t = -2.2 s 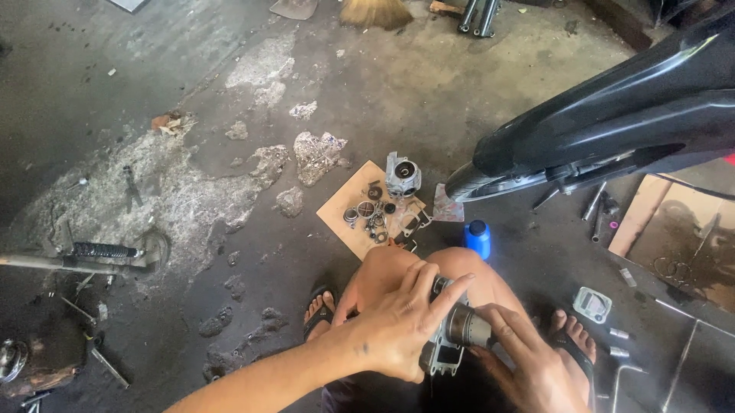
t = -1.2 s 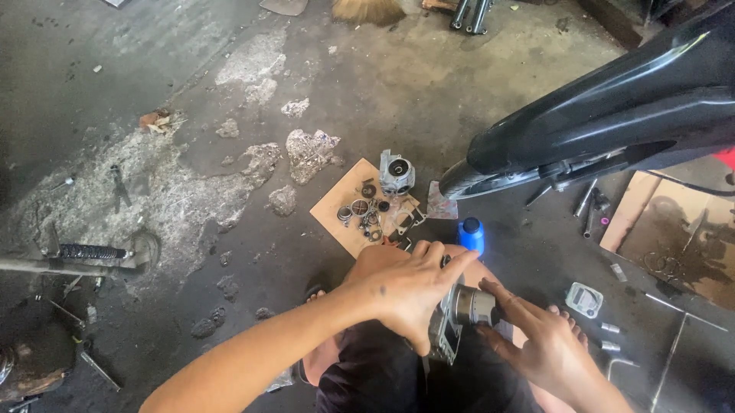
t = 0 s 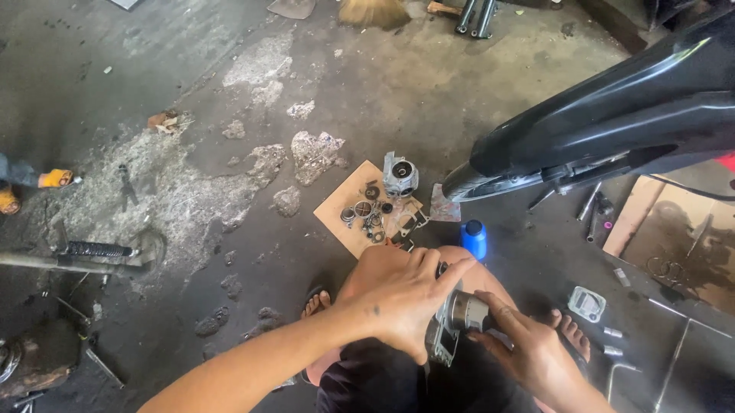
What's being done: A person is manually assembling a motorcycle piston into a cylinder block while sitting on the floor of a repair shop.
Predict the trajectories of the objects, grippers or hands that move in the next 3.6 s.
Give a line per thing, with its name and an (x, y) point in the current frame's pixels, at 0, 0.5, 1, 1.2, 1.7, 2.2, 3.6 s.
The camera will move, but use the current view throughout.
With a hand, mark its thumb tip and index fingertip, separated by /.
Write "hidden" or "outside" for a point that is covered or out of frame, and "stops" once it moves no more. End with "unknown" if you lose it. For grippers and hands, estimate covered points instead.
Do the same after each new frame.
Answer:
finned metal cylinder block: (447, 321) (445, 325) (445, 325) (453, 327) (442, 309) (409, 292) (439, 306)
silver piston: (477, 313) (474, 319) (473, 318) (496, 318) (502, 315) (448, 278) (487, 298)
left hand: (421, 360)/(468, 258) (420, 363)/(467, 263) (419, 352)/(465, 267) (441, 376)/(478, 263) (441, 361)/(428, 247) (439, 408)/(424, 299) (433, 338)/(427, 238)
right hand: (480, 344)/(485, 296) (477, 352)/(486, 303) (479, 351)/(484, 303) (497, 344)/(503, 298) (483, 344)/(500, 286) (540, 326)/(542, 319) (492, 291)/(484, 279)

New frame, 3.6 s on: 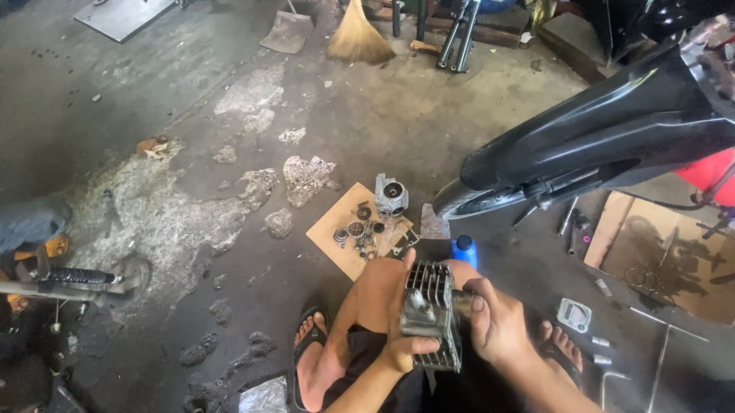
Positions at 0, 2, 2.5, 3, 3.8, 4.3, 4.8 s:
finned metal cylinder block: (430, 314) (454, 403) (460, 408) (453, 368) (499, 395) (444, 394) (471, 383)
silver piston: (472, 306) hidden hidden (497, 363) (494, 370) (491, 375) (501, 358)
left hand: (426, 345)/(415, 251) (448, 401)/(451, 377) (454, 398)/(454, 404) (419, 312)/(432, 303) outside/(486, 352) (448, 367)/(444, 353) (453, 346)/(447, 320)

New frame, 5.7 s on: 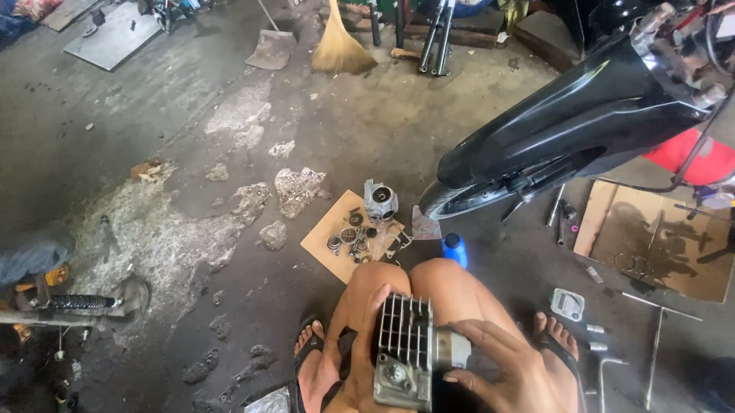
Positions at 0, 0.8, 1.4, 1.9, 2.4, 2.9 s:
silver piston: (461, 350) (459, 352) (455, 350) (453, 351) (452, 350) (448, 328)
left hand: (416, 371)/(386, 292) (413, 357)/(382, 292) (401, 407)/(381, 287) (396, 409)/(379, 286) outside/(377, 285) (384, 379)/(378, 268)
right hand: (450, 384)/(454, 336) (455, 385)/(453, 335) (450, 386)/(450, 332) (448, 387)/(451, 333) (446, 388)/(448, 332) (448, 370)/(447, 304)

